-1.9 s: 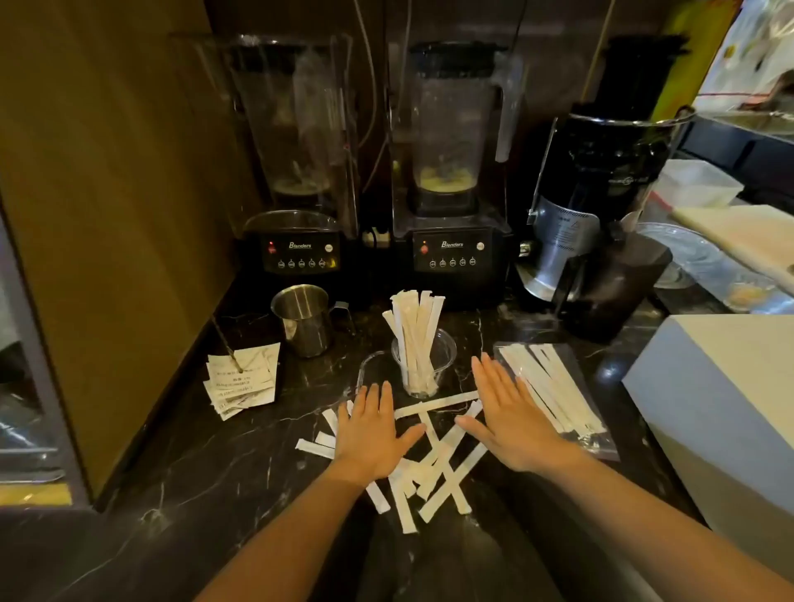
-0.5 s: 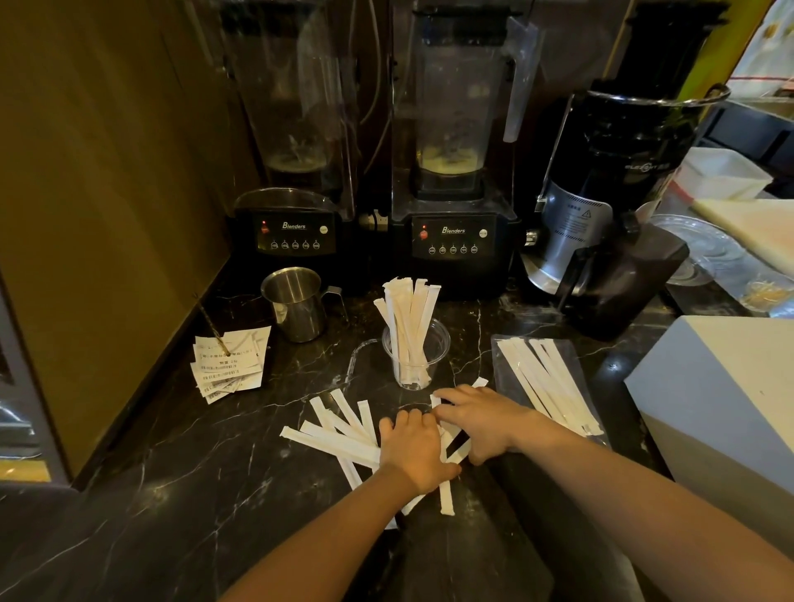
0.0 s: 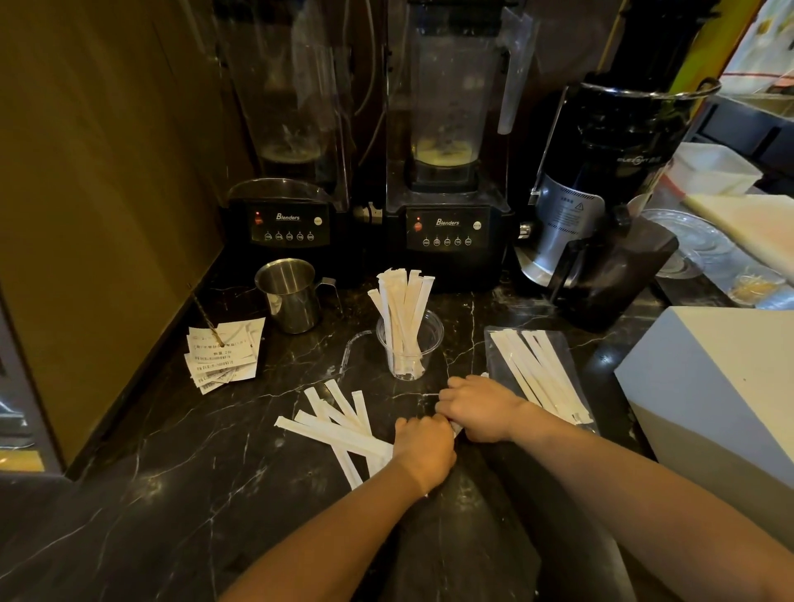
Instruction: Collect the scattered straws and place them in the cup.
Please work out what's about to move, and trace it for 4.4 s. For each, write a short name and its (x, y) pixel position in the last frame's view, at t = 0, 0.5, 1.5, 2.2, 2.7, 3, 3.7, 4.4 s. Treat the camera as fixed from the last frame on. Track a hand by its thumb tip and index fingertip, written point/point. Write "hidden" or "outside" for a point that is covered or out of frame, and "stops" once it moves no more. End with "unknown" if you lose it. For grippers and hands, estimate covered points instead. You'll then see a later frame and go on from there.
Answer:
bunch of paper-wrapped straws: (453, 431) (456, 434) (383, 299) (287, 287) (272, 291) (262, 328) (264, 385) (272, 383)
bunch of paper-wrapped straws: (346, 438) (346, 438) (346, 438) (346, 438) (346, 438) (346, 438) (339, 438) (357, 425)
left hand: (445, 438)/(436, 426) (449, 436)/(438, 433) (377, 286)/(364, 265) (316, 269)/(335, 279) (294, 267)/(292, 289) (292, 298)/(284, 328) (296, 347)/(285, 374) (304, 350)/(296, 374)
right hand: (459, 420)/(440, 407) (456, 418)/(443, 412) (404, 308)/(408, 297) (286, 322)/(281, 336) (276, 361)/(279, 356) (316, 381)/(349, 349) (329, 447)/(363, 414) (365, 423)/(368, 410)

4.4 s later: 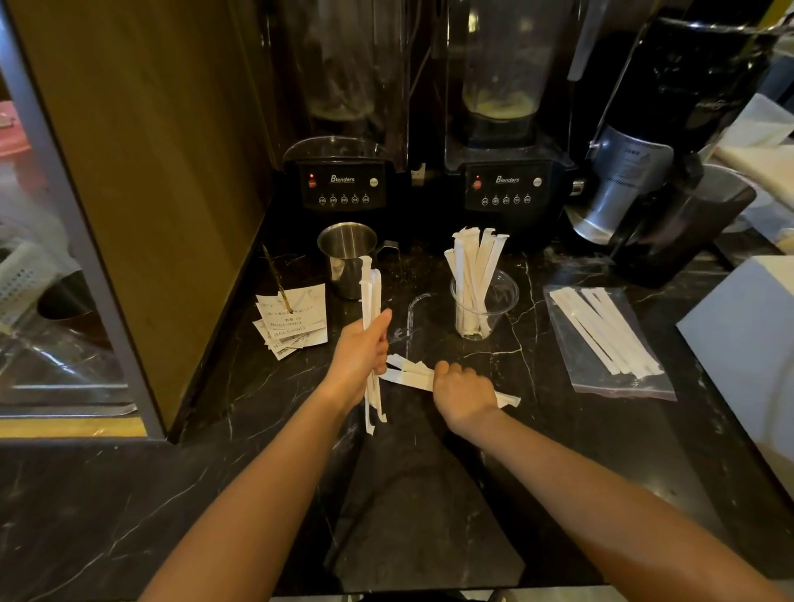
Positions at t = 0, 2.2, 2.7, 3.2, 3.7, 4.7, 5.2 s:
bunch of paper-wrapped straws: (371, 344) (463, 305) (464, 340) (471, 317) (513, 230) (488, 278) hidden
bunch of paper-wrapped straws: (444, 384) (473, 303) (471, 335) (478, 311) (522, 224) (497, 273) hidden
left hand: (390, 312)/(388, 335) (498, 286)/(500, 290) (501, 334)/(499, 312) (509, 292)/(510, 300) (538, 199)/(531, 198) (485, 255)/(495, 232) (523, 245)/(532, 197)

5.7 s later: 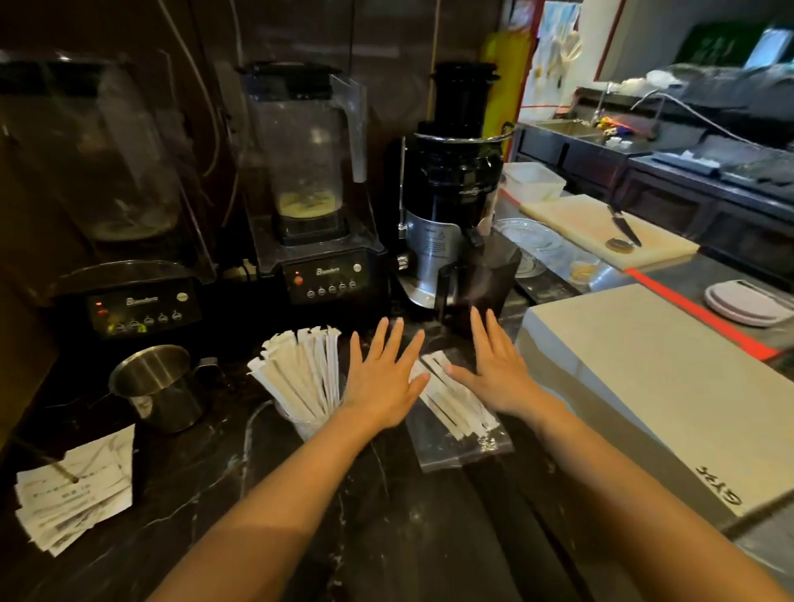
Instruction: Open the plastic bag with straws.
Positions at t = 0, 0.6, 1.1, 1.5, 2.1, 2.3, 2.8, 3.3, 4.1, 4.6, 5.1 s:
clear plastic zip bag: (453, 410) (453, 410) (451, 405) (450, 400) (427, 395) (413, 412) (400, 451) (399, 452) (405, 417) (398, 404) (415, 402)
batch of white wrapped straws: (453, 395) (453, 395) (450, 399) (449, 393) (425, 422) (414, 436) (399, 468) (400, 469) (406, 432) (392, 409) (408, 409)
left hand: (427, 369)/(419, 324) (454, 461)/(444, 419) (451, 455)/(446, 442) (463, 452)/(451, 439) (440, 364)/(430, 384) (422, 341)/(423, 367) (415, 353)/(429, 388) (412, 371)/(417, 395) (405, 367)/(414, 381) (368, 357)/(364, 366) (378, 346)/(374, 348)
right hand: (442, 363)/(473, 306) (472, 432)/(499, 393) (479, 448)/(493, 445) (474, 423)/(474, 434) (440, 341)/(439, 355) (414, 337)/(419, 354) (383, 383)/(400, 394) (394, 386)/(399, 401) (408, 368)/(411, 387) (441, 360)/(450, 379) (473, 365)/(491, 381)

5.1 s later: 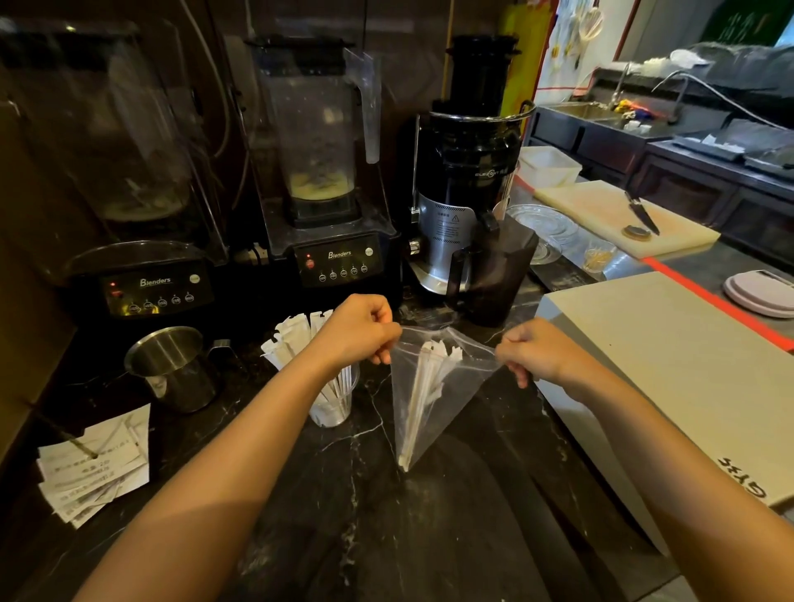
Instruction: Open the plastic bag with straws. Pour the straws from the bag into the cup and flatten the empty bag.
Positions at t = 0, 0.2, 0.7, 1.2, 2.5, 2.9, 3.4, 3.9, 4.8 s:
clear plastic zip bag: (432, 387) (436, 376) (461, 419) (458, 384) (302, 306) (305, 308) (307, 211) (400, 219) (440, 387)
batch of white wrapped straws: (423, 395) (423, 386) (446, 420) (459, 361) (309, 317) (326, 361) stops
left hand: (393, 330)/(390, 332) (421, 323)/(415, 323) (481, 357)/(479, 347) (349, 287)/(321, 272) (290, 284)/(288, 253) (283, 272)/(289, 252) (268, 181)/(286, 159) (376, 207)/(371, 192) (431, 405)/(414, 368)
right hand: (490, 352)/(509, 368) (486, 356)/(494, 362) (457, 367)/(431, 379) (461, 354)/(460, 302) (303, 288)/(303, 238) (314, 268)/(305, 239) (348, 218)/(343, 206) (444, 234)/(435, 240) (471, 389)/(471, 371)

